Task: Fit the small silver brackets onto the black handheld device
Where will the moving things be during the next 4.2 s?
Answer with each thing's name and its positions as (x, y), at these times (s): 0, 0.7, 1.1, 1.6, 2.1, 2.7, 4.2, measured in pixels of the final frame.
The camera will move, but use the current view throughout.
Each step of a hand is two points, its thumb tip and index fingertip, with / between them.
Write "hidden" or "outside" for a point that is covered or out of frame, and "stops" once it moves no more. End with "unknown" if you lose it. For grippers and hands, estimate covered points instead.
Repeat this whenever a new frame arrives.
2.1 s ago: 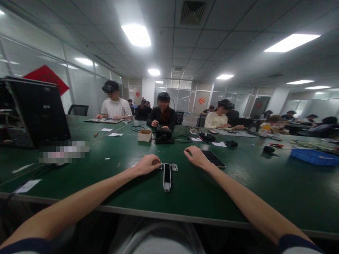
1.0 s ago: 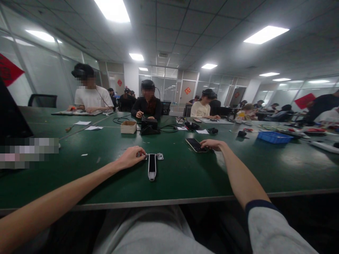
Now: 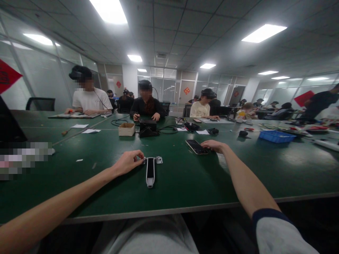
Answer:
right hand: (201, 146)/(199, 147) (200, 146)/(200, 146) (200, 146)/(199, 147) (179, 140)/(177, 140) (157, 160)/(156, 159) (158, 158)/(157, 156) (186, 144)/(190, 138)

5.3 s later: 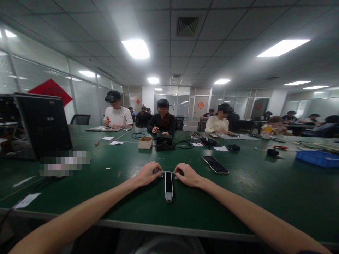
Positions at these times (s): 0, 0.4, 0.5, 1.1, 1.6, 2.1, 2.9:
right hand: (176, 174)/(176, 174) (176, 175)/(176, 173) (176, 175)/(176, 173) (176, 175)/(176, 174) (176, 174)/(176, 174) (176, 174)/(176, 174) (165, 181)/(167, 176)

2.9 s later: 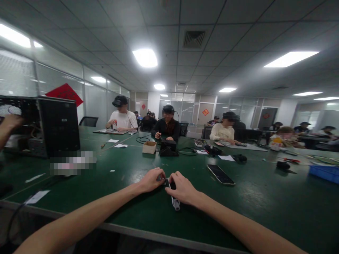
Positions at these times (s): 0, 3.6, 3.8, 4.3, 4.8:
right hand: (168, 187)/(171, 183) (192, 161)/(190, 157) (191, 161)/(190, 158) (192, 161)/(190, 157) (192, 161)/(191, 155)

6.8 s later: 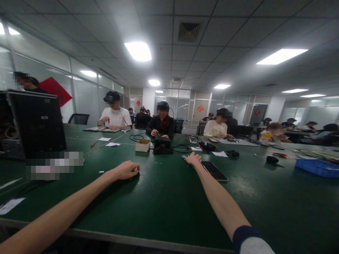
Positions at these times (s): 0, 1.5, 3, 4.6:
right hand: (185, 157)/(193, 154) (190, 159)/(193, 157) (193, 158)/(191, 154) (192, 151)/(192, 154)

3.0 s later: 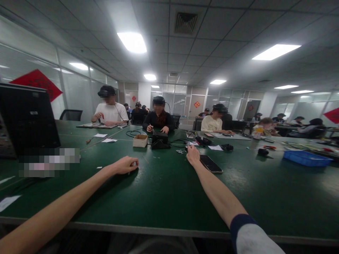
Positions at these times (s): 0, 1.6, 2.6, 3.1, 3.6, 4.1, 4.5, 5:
black and silver handheld device: (189, 150) (188, 150) (176, 169) (164, 187) (158, 186) stops
left hand: (138, 167)/(137, 167) (137, 167)/(138, 167) (138, 165)/(139, 164) (162, 172)/(163, 174) (164, 171)/(168, 167) stops

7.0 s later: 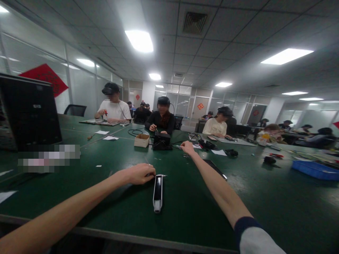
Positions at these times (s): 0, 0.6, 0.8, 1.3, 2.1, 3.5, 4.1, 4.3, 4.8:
small silver bracket: (180, 147) (165, 153) (167, 153) stops
small silver bracket: (177, 154) (168, 154) (169, 154) (171, 154) stops
right hand: (181, 147)/(180, 147) (167, 153)/(167, 152) (169, 153)/(169, 151) (169, 151)/(171, 150) (184, 149)/(193, 151) (186, 149)/(190, 149) (184, 152)/(185, 152) stops

